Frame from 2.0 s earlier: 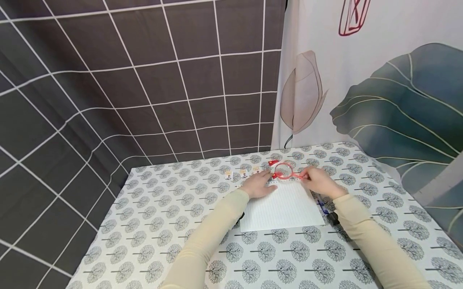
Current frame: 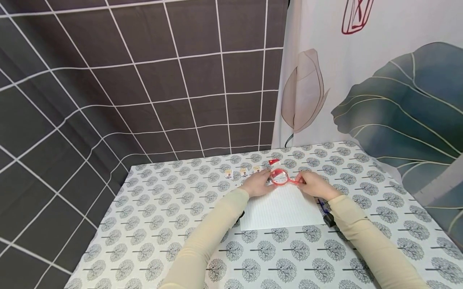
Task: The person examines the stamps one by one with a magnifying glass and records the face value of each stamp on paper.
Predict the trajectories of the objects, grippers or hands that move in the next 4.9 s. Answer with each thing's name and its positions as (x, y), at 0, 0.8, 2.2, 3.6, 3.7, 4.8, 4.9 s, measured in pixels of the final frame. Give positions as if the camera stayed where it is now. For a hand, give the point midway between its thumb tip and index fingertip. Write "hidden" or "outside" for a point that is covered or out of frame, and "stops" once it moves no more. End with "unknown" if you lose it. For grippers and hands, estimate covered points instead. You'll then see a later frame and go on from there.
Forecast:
red magnifying glass: (284, 178) (296, 172) (320, 174) (330, 175) (330, 175) (328, 172) (328, 172)
right hand: (301, 185) (313, 179) (338, 184) (348, 185) (348, 184) (325, 184) (323, 185)

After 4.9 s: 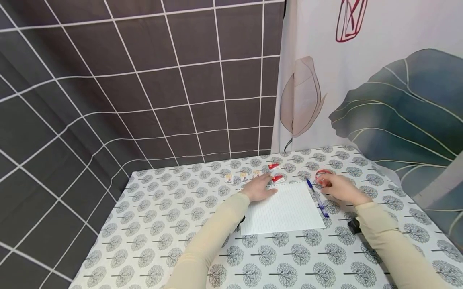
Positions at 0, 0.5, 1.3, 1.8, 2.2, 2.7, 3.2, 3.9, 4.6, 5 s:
blue pen: (317, 198) (318, 200) (312, 201) (310, 200) (306, 192) (318, 173) (326, 168) (299, 172) (290, 175) (288, 175)
right hand: (322, 188) (314, 189) (313, 190) (313, 191) (312, 186) (315, 176) (313, 168) (292, 178) (284, 182) (282, 183)

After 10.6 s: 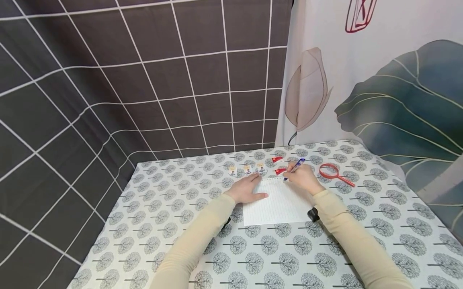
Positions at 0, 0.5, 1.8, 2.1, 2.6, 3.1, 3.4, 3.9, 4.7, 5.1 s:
blue pen: (294, 169) (293, 169) (300, 168) (307, 169) (315, 174) (318, 181) (320, 184) (319, 196) stops
right hand: (291, 176) (289, 177) (294, 168) (299, 169) (309, 174) (315, 179) (319, 181) (318, 185) stops

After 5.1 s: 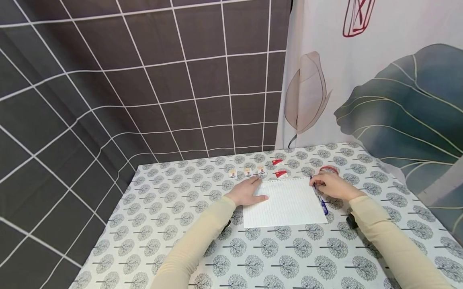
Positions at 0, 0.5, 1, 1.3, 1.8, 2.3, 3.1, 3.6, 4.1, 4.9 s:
red magnifying glass: (329, 171) (329, 171) (329, 171) (330, 174) (332, 175) (333, 175) (333, 175) (330, 173) (328, 162) (320, 149)
right hand: (317, 187) (323, 176) (335, 176) (337, 181) (342, 181) (348, 183) (347, 184) (345, 183) (342, 173) (334, 161)

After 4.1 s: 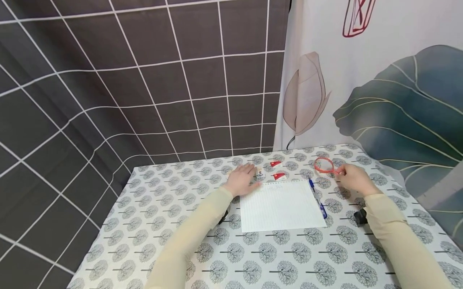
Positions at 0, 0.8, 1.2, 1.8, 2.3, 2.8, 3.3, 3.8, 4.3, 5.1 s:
red magnifying glass: (328, 167) (319, 155) (314, 153) (298, 150) (288, 154) (281, 160) (279, 164) (278, 166) stops
left hand: (262, 176) (278, 172) stops
right hand: (341, 176) (333, 164) (326, 162) (310, 157) (300, 160) (294, 166) (292, 170) (292, 172) stops

